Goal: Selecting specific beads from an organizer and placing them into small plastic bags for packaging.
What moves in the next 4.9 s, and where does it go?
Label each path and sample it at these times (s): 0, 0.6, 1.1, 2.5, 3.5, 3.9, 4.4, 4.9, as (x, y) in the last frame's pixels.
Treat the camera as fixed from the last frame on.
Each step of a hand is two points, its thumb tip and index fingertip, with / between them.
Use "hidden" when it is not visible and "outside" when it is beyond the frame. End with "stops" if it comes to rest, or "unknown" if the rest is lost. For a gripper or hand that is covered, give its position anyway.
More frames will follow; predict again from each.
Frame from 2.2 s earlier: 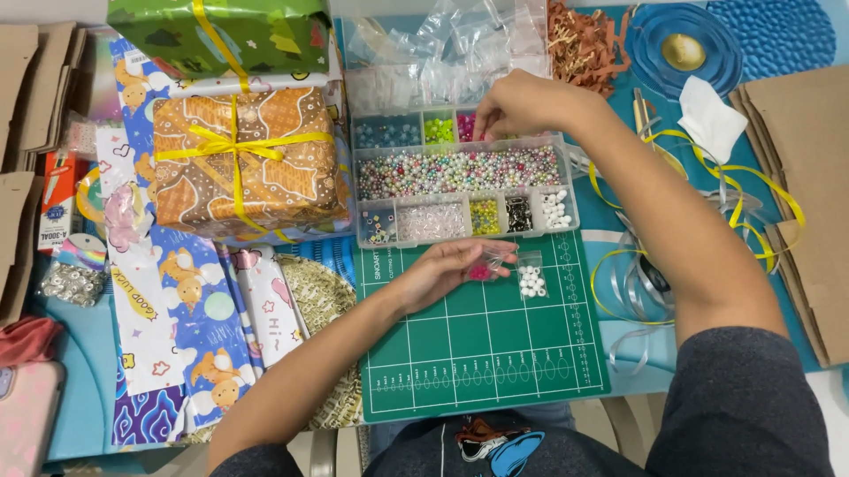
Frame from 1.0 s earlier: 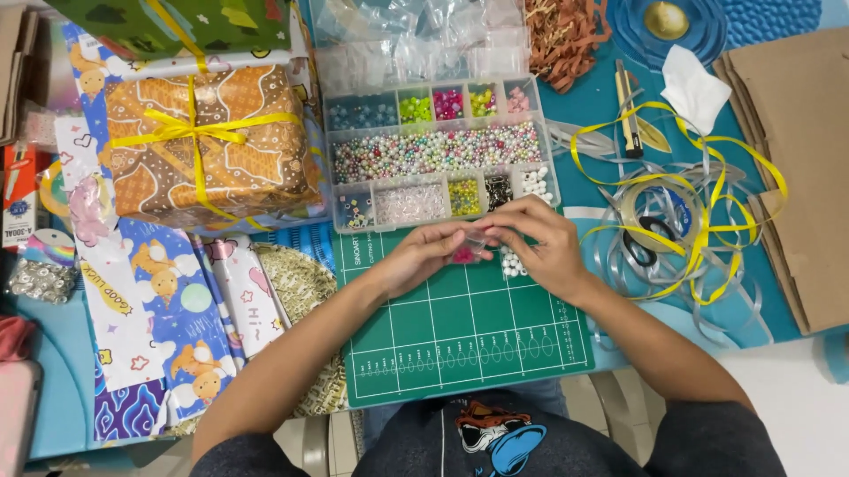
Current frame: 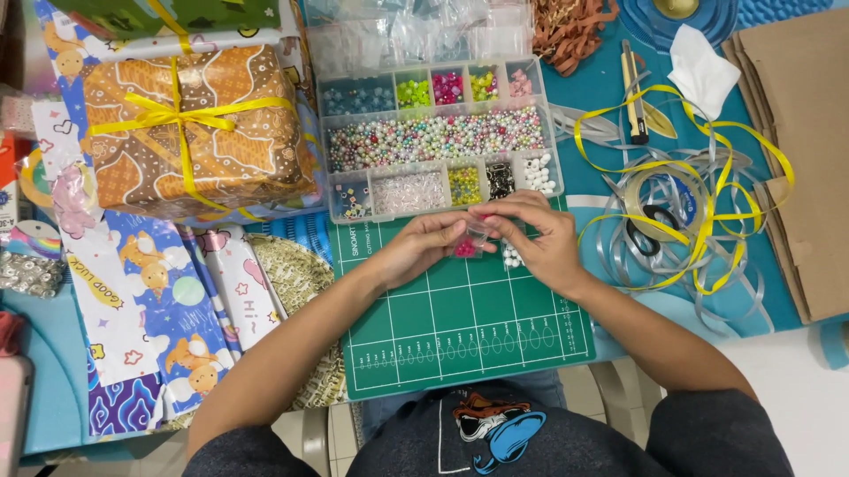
right hand: (486, 218)/(476, 207) (489, 220)/(470, 209) (485, 177)/(468, 169) (461, 94)/(463, 87) (439, 92)/(454, 112) (442, 90)/(442, 104) (450, 102)/(440, 106) (442, 75)/(439, 78)

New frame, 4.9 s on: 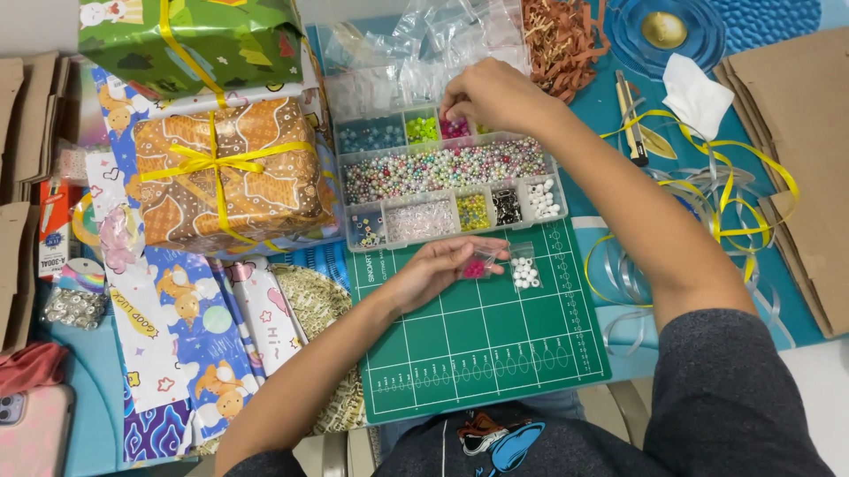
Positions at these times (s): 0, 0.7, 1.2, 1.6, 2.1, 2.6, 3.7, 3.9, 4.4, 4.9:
pink bead: hidden (498, 224) (495, 249) (496, 248) (497, 249) hidden hidden hidden hidden hidden
right hand: (448, 113)/(446, 115) (497, 216)/(493, 206) (497, 247)/(493, 240) (499, 245)/(493, 236) (505, 242)/(493, 234) (501, 249)/(488, 241) (496, 245)/(490, 241) (494, 247)/(485, 239) (493, 248)/(482, 238) (523, 216)/(523, 208)

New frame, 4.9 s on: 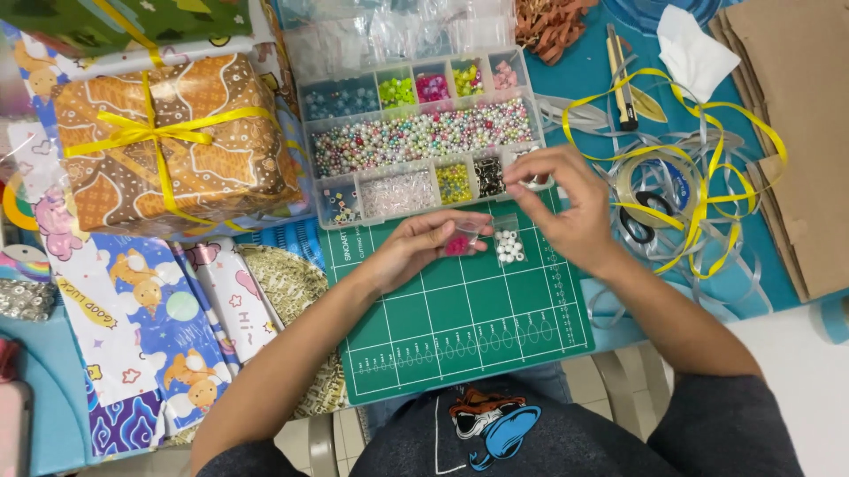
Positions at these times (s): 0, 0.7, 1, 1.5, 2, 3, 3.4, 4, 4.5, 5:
pink bead: hidden hidden hidden hidden hidden (424, 85) (474, 179) (486, 215) stops
right hand: (508, 186)/(508, 177) (437, 83)/(439, 84) (444, 65)/(427, 73) (437, 97)/(425, 90) (426, 97)/(427, 90) (428, 84)/(416, 79) (471, 171)/(467, 171) (473, 220)/(472, 216) (472, 222)/(470, 219) (470, 226)/(467, 221)

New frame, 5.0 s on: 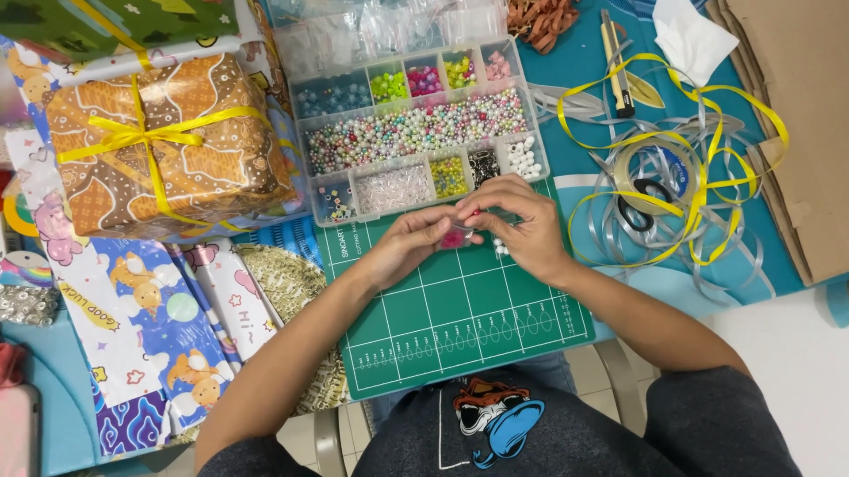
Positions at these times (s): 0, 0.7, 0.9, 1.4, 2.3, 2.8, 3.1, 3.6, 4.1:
small clear plastic bag of pink beads: (455, 235) (455, 233) (455, 233) (454, 234) (455, 234) (451, 231) (472, 212) (463, 215) (487, 230)
left hand: (451, 218)/(474, 212) (452, 219)/(475, 205) (451, 219)/(475, 204) (452, 220)/(476, 201) (450, 221)/(477, 213) (445, 213)/(474, 205) (471, 238)/(475, 225) (470, 233)/(475, 218) (446, 225)/(461, 209)
right hand: (463, 219)/(460, 214) (468, 209)/(455, 208) (469, 204)/(453, 207) (467, 209)/(448, 207) (472, 217)/(442, 205) (462, 226)/(466, 221) (488, 193)/(494, 195) (478, 209)/(476, 204) (509, 225)/(509, 224)

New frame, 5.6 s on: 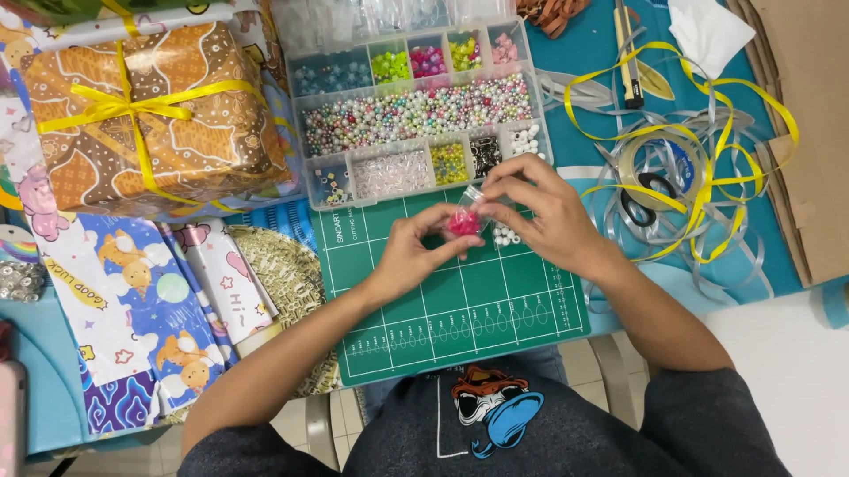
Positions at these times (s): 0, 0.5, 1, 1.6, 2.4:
small clear plastic bag of pink beads: (464, 217) (461, 246) (461, 232) stops
left hand: (480, 247)/(478, 218) (461, 211)/(488, 227) (455, 208)/(482, 201) (453, 210)/(482, 214) (454, 211)/(486, 213)
right hand: (480, 204)/(480, 201) (470, 226)/(469, 233) (476, 201)/(475, 178) (450, 44)/(429, 51) (425, 70)/(420, 73)

